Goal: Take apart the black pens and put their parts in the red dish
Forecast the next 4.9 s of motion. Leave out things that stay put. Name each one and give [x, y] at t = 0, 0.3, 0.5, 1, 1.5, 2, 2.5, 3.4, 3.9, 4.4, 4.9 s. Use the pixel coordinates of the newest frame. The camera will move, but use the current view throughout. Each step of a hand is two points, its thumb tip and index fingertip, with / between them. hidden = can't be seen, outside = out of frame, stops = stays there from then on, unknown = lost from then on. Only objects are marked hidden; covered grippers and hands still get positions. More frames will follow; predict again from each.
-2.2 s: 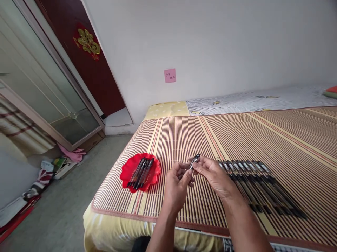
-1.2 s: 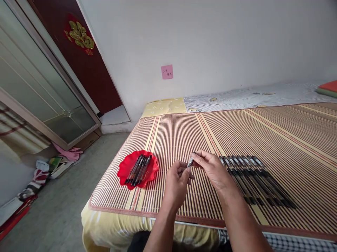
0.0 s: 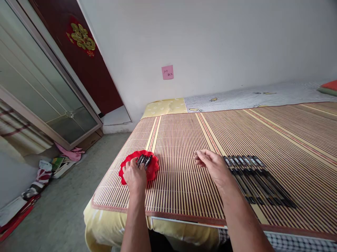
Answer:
black pen barrel: hidden [218, 184] [218, 184] [218, 184] [214, 181] [216, 180] [214, 179] [183, 177] [176, 164] [177, 167] [184, 169]
pen refill with silver tip: hidden hidden hidden hidden hidden hidden hidden [188, 175] [189, 170] [200, 149] [206, 146]
left hand: [141, 163]/[137, 158] [154, 158]/[153, 157] [182, 164]/[182, 162] [214, 174]/[206, 159] [209, 172]/[201, 158] [210, 176]/[202, 159] [215, 177]/[207, 159] [183, 170]/[176, 170] [177, 168]/[176, 171] [182, 166]/[182, 168] [188, 169]/[192, 171]
right hand: [197, 151]/[195, 157] [245, 140]/[235, 143] [265, 145]/[254, 144] [278, 145]/[267, 143] [288, 145]/[277, 143] [286, 142]/[272, 143] [280, 143]/[272, 143] [213, 150]/[211, 153] [194, 175]/[195, 176] [196, 153]/[197, 150] [201, 149]/[201, 148]

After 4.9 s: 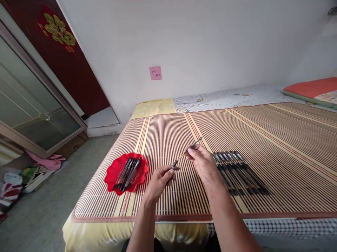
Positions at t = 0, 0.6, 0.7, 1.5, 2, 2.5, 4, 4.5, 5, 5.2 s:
black pen barrel: [172, 170] [173, 169] [173, 169] [175, 173] [176, 174] [176, 175] [179, 172] [173, 173] [170, 171] [169, 171]
pen refill with silver tip: [193, 146] [192, 146] [192, 146] [181, 158] [182, 160] [182, 160] hidden hidden hidden hidden
clear and black pen cap: [197, 158] [197, 158] [197, 158] [197, 158] [197, 158] [197, 158] [197, 158] [197, 158] [195, 159] [190, 162]
left hand: [176, 170]/[180, 171] [176, 170]/[181, 169] [176, 170]/[180, 169] [179, 170]/[185, 170] [180, 170]/[186, 171] [182, 172]/[185, 170] [186, 172]/[180, 175] [177, 165]/[177, 170] [172, 163]/[175, 166] [172, 163]/[175, 165]
right hand: [188, 149]/[188, 148] [187, 149]/[187, 148] [187, 150]/[186, 149] [187, 150]/[181, 149] [182, 156]/[177, 155] [181, 153]/[181, 157] [180, 156]/[180, 159] [172, 156]/[174, 161] [201, 162]/[194, 163] [195, 158]/[191, 159]

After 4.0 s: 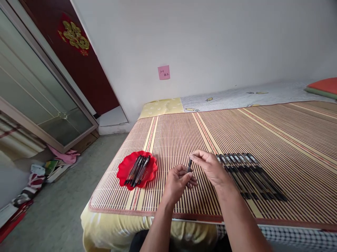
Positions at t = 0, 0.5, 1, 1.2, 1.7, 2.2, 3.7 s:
black pen barrel: [189, 171] [182, 171] [179, 169] [179, 169] [181, 169] [184, 170] [138, 163]
clear and black pen cap: hidden [208, 158] [205, 159] [199, 162] [193, 162] [196, 150] [142, 156]
left hand: [196, 171]/[190, 174] [186, 164]/[186, 169] [182, 162]/[184, 165] [182, 162]/[184, 164] [184, 163]/[187, 166] [188, 166]/[191, 168] [138, 166]/[138, 165]
right hand: [190, 156]/[190, 158] [182, 155]/[183, 160] [210, 162]/[203, 163] [205, 158]/[200, 159] [192, 164]/[190, 162] [194, 151]/[195, 147] [186, 161]/[186, 163]

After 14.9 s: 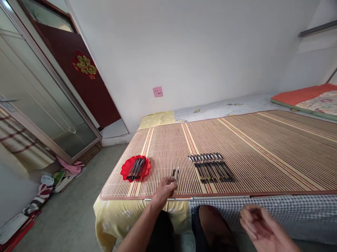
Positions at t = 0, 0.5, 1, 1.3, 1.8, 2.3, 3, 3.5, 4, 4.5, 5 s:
black pen barrel: [173, 178] [174, 217] [174, 223] [172, 223] [175, 226] [175, 225] [176, 222] [179, 228] stops
pen refill with silver tip: [176, 178] [180, 214] [181, 222] [189, 219] [199, 206] [200, 204] [179, 205] [181, 207] stops
left hand: [182, 181]/[175, 187] [186, 228]/[185, 230] [186, 234]/[186, 237] [172, 219]/[184, 225] [176, 223]/[186, 228] [177, 224]/[186, 229] [174, 218]/[187, 226] [178, 222]/[191, 235] [178, 221]/[190, 233] stops
right hand: [244, 207]/[237, 212] [177, 208]/[177, 209] [180, 209]/[181, 218] [198, 199]/[194, 201] [213, 194]/[208, 195] [215, 194]/[209, 192] [187, 203]/[179, 198] [180, 206]/[179, 211] [185, 202]/[179, 204] [184, 205]/[179, 206] [182, 206]/[179, 207]

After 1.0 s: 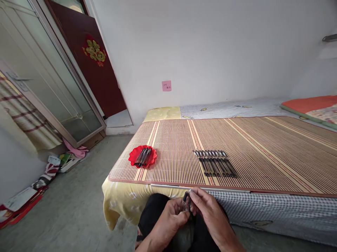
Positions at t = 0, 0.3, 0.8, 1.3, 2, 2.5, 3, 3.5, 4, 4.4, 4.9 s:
pen refill with silver tip: [190, 201] [198, 199] [209, 188] [210, 188] [190, 186] [192, 189] [194, 191] [193, 192] [192, 190] [190, 190] [184, 191]
left hand: [195, 210]/[193, 214] [182, 197]/[191, 205] [186, 201]/[193, 207] [187, 202]/[194, 207] [185, 196]/[195, 205] [188, 200]/[198, 212] [188, 199]/[198, 211] [188, 199]/[199, 212] [188, 199]/[198, 210] [192, 206]/[191, 211] [186, 203]/[183, 207]
right hand: [190, 190]/[188, 199] [207, 183]/[202, 186] [225, 178]/[218, 180] [225, 180]/[219, 179] [199, 185]/[189, 182] [191, 187]/[189, 192] [195, 185]/[189, 187] [195, 187]/[189, 189] [192, 188]/[188, 190] [188, 187]/[186, 190] [183, 187]/[181, 192]

